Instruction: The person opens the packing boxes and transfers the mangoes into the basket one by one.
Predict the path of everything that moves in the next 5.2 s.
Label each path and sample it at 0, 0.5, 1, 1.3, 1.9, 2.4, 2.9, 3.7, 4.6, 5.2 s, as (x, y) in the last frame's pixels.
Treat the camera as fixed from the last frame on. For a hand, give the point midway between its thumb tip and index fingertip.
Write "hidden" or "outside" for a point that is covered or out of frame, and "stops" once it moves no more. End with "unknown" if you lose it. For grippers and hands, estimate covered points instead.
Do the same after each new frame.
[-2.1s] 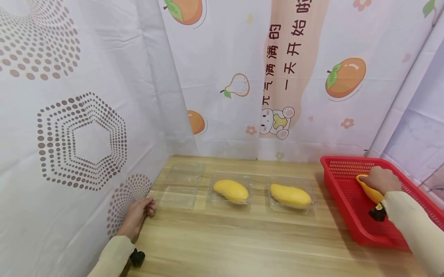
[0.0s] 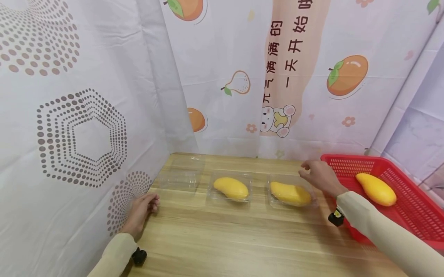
left hand: (153, 197) (162, 199) (173, 202) (181, 203) (189, 202) (197, 200) (201, 200) (206, 201) stops
right hand: (301, 172) (290, 173) (281, 175) (275, 177) (258, 180) (244, 183) (226, 190) (211, 204) (210, 202) (208, 200)

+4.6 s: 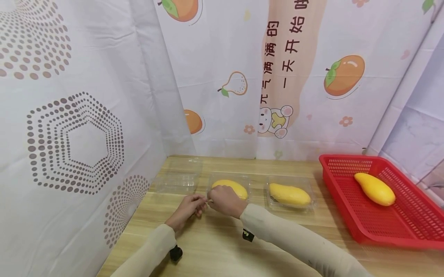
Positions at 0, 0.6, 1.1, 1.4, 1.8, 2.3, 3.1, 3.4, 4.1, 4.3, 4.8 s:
right hand: (209, 204) (206, 203) (207, 197) (208, 195) (208, 196) (211, 198) (230, 197) (237, 198) (235, 191) (236, 185) (238, 174)

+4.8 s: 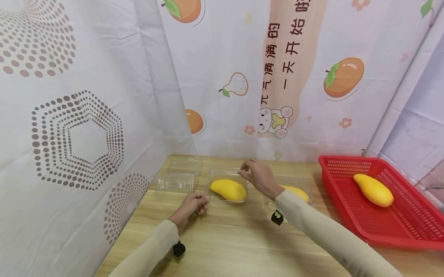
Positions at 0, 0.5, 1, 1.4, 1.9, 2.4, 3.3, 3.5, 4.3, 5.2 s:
right hand: (239, 173) (242, 166) (246, 160) (246, 159) (246, 159) (246, 165) (248, 172) (249, 172) (248, 175) (245, 175)

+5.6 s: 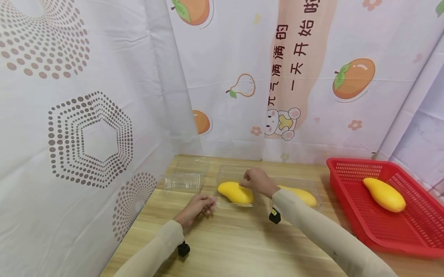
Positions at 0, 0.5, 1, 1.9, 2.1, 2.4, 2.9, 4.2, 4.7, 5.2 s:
yellow mango: (236, 193) (235, 193) (235, 192) (234, 189) (233, 188) (233, 185) (236, 183) (241, 175) (244, 173) (249, 171)
right hand: (241, 184) (238, 199) (238, 201) (238, 199) (238, 196) (238, 192) (239, 189) (245, 181) (249, 180) (254, 176)

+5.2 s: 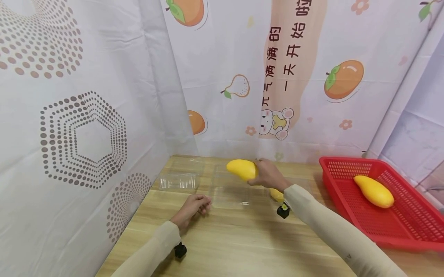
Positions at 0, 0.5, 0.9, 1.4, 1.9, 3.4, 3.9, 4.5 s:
yellow mango: (243, 170) (250, 167) (254, 167) (261, 165) (269, 165) (293, 165) (303, 164) (313, 164)
right hand: (249, 175) (255, 173) (260, 173) (266, 172) (273, 171) (298, 173) (308, 175) (317, 174)

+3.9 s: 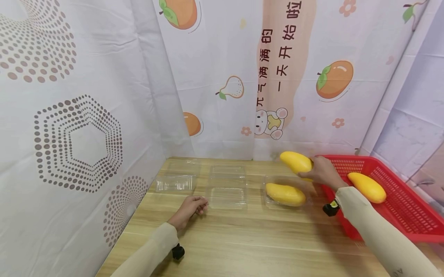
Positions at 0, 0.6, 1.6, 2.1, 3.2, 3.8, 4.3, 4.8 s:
yellow mango: (298, 162) (307, 162) (322, 160) (331, 162) (346, 177) (348, 182) (345, 185) (345, 187)
right hand: (303, 173) (311, 172) (327, 170) (336, 172) (352, 189) (354, 191) (351, 193) (349, 194)

